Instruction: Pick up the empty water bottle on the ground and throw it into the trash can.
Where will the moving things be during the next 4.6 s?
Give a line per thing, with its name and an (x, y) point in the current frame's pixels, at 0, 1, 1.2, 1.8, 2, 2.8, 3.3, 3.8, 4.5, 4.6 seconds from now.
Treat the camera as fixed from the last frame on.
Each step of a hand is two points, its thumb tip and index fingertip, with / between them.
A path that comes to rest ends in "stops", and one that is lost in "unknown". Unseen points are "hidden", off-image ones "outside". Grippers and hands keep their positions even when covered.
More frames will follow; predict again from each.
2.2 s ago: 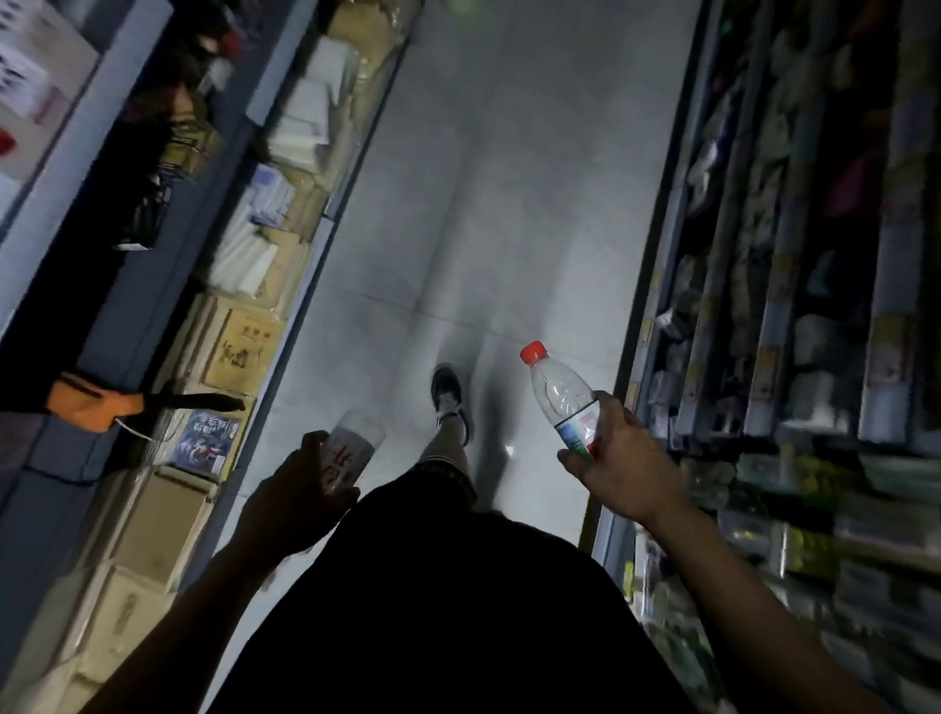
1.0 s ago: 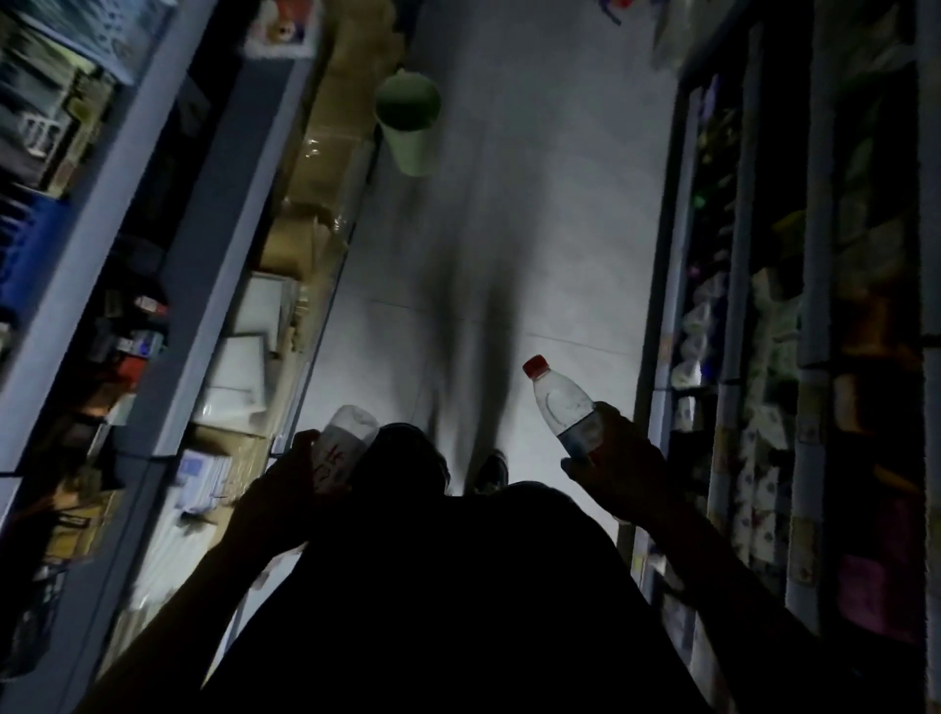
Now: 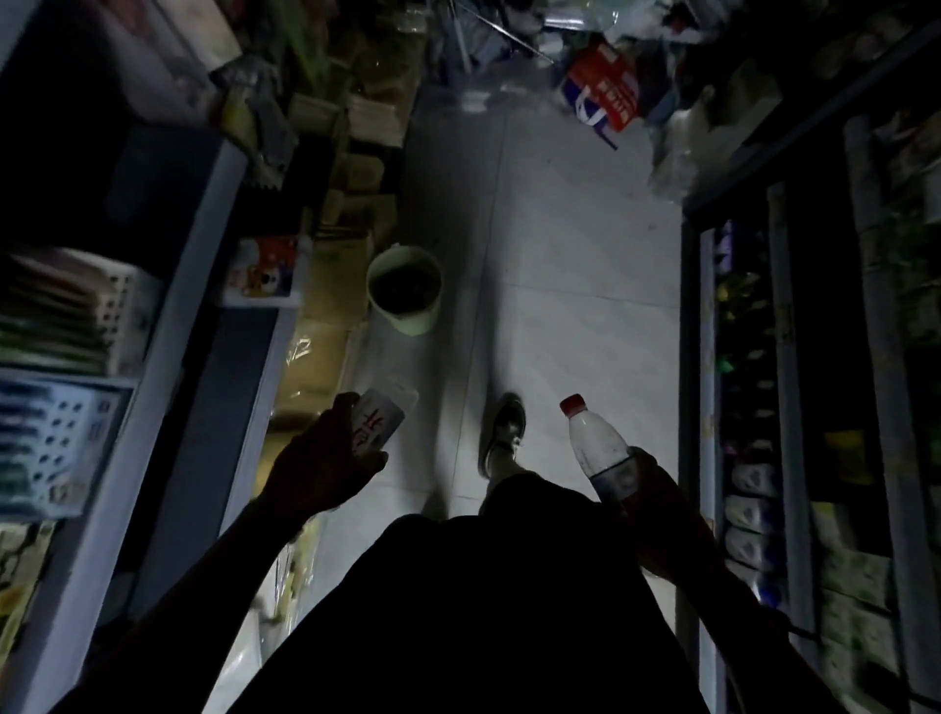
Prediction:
clear bottle with white label and red characters: (373, 421) (381, 295) (394, 317) (403, 297) (403, 297) (403, 297) hidden hidden hidden hidden
red-capped water bottle with red and white label: (607, 465) (437, 260) (434, 286) (416, 277) (416, 277) (416, 277) hidden hidden hidden hidden
left hand: (389, 454)/(359, 400) (384, 229)/(354, 231) (395, 261)/(376, 272) (414, 292)/(414, 296) (417, 267)/(419, 265) (492, 258)/(484, 271) (675, 319)/(668, 334) (668, 404)/(661, 413) (692, 544)/(686, 541) (697, 600)/(690, 593)
right hand: (591, 507)/(612, 459) (414, 218)/(442, 216) (427, 253)/(434, 258) (434, 275)/(444, 273) (447, 240)/(454, 242) (459, 187)/(455, 191) (552, 259)/(532, 270) (512, 326)/(494, 337) (481, 590)/(465, 591) (470, 648)/(453, 643)

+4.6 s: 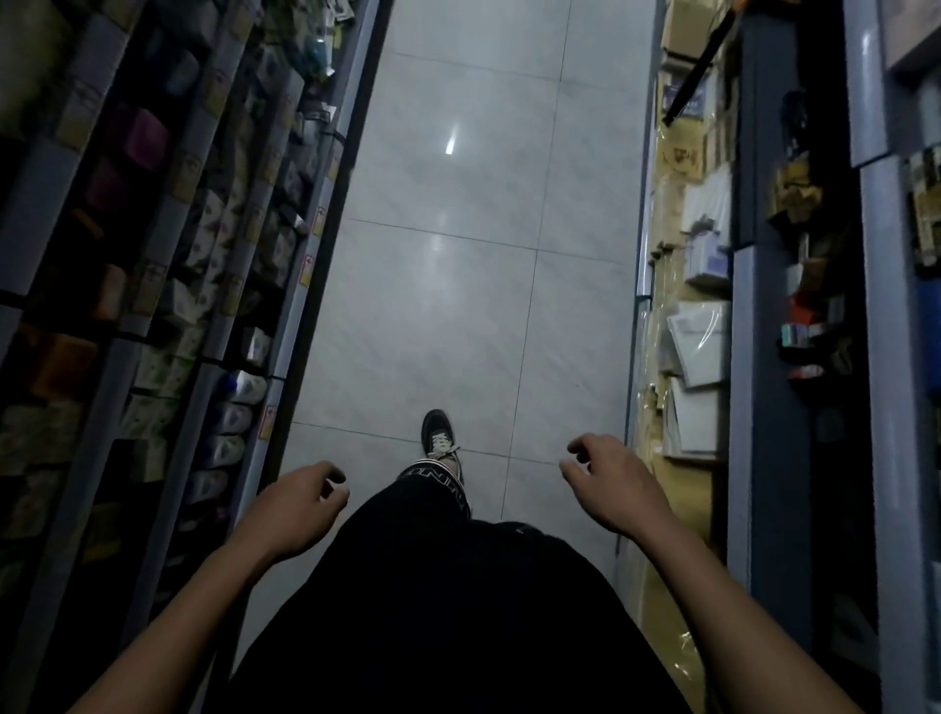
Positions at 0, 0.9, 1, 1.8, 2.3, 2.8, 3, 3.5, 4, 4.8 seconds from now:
left hand: (346, 484)/(346, 480) (492, 132)/(483, 144) (484, 116)/(475, 128) outside outside outside outside outside outside outside
right hand: (564, 456)/(571, 446) (674, 126)/(671, 137) (672, 75)/(669, 90) outside outside outside outside outside outside outside

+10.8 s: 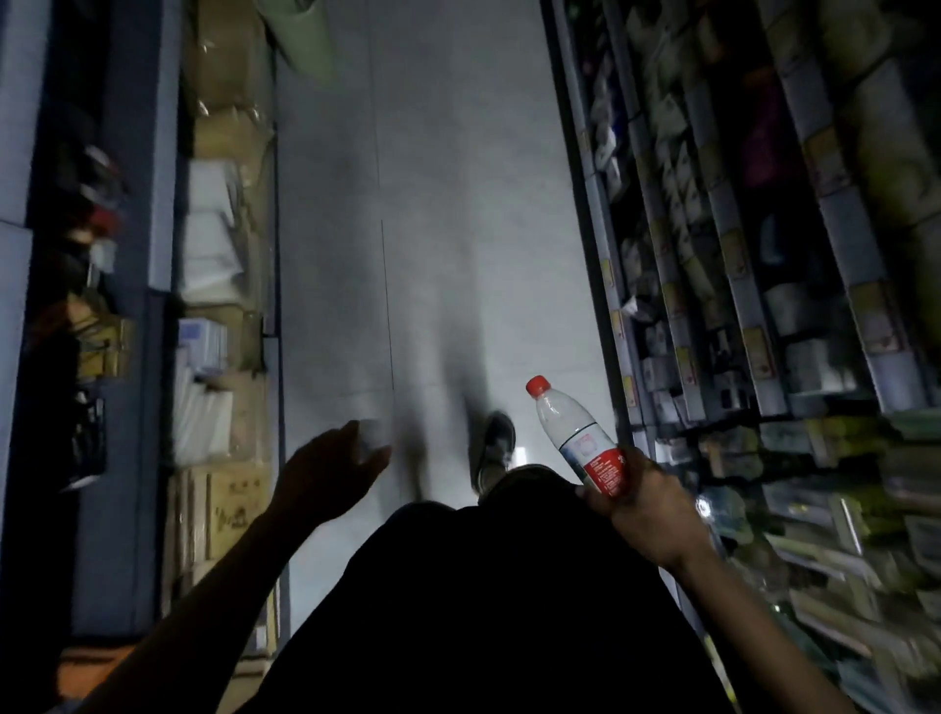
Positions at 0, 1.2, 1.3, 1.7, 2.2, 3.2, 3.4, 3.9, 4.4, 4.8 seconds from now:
small clear bottle with white cap: (366, 445) outside outside outside outside outside outside outside hidden hidden
red-capped water bottle with red and white label: (582, 443) (511, 84) (514, 65) outside outside outside outside (305, 18) (290, 27) (290, 27)
left hand: (394, 446)/(373, 428) outside outside outside outside outside outside outside outside outside
right hand: (576, 492)/(607, 462) (481, 13)/(507, 8) outside outside outside outside outside outside outside outside

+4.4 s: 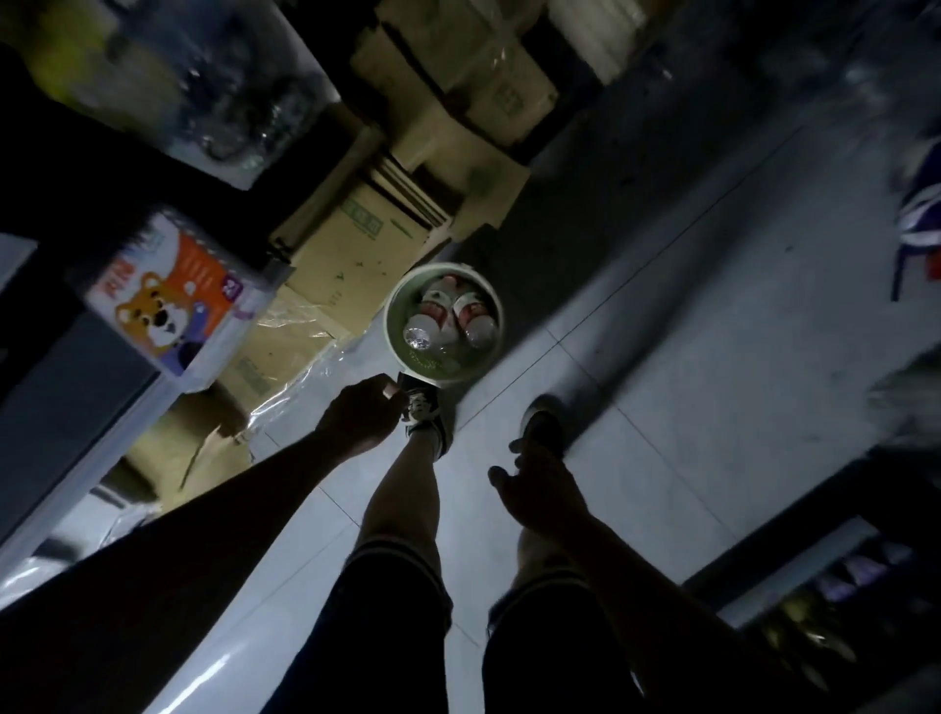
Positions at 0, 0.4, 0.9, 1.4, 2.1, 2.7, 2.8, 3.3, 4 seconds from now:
left hand: (405, 393)/(402, 402) (399, 594)/(396, 580) outside outside outside outside outside outside outside
right hand: (491, 470)/(510, 446) (563, 588)/(571, 535) outside outside outside outside outside outside outside

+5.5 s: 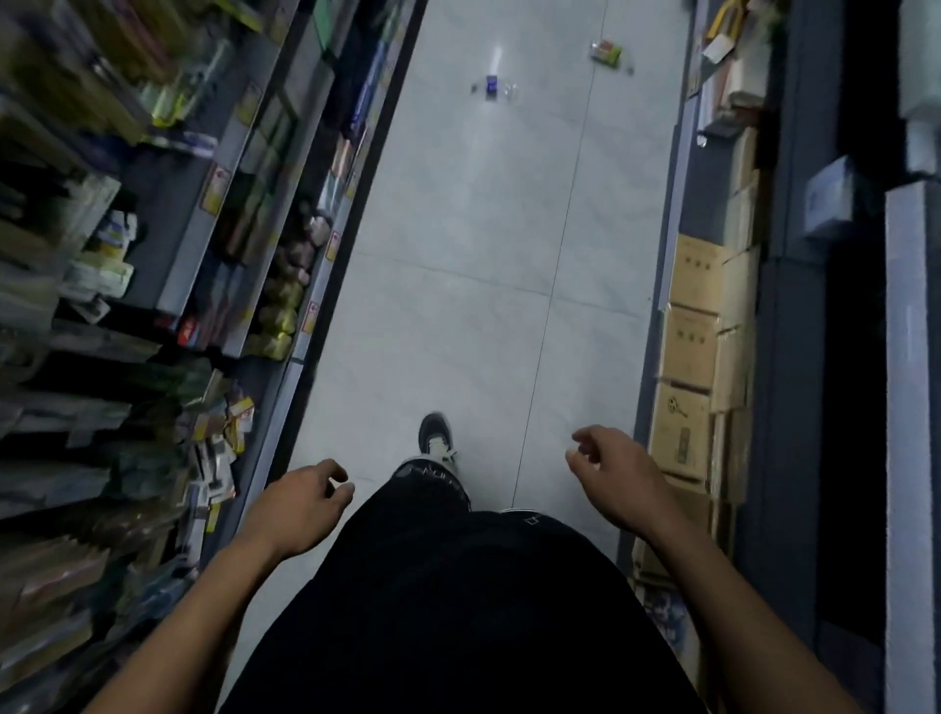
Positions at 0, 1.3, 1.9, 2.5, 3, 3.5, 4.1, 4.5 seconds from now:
clear bottle with green, red and white label: (609, 54) (609, 54) (609, 54) (609, 54) (609, 54) (609, 54) (569, 61) (542, 67)
left hand: (354, 471)/(350, 469) (512, 1)/(501, 21) outside outside outside (601, 26)/(597, 33) (566, 54)/(561, 60) (516, 86)/(505, 70)
right hand: (571, 444)/(574, 430) outside outside outside outside (608, 38)/(611, 34) (572, 64)/(576, 53) (544, 68)/(547, 59)

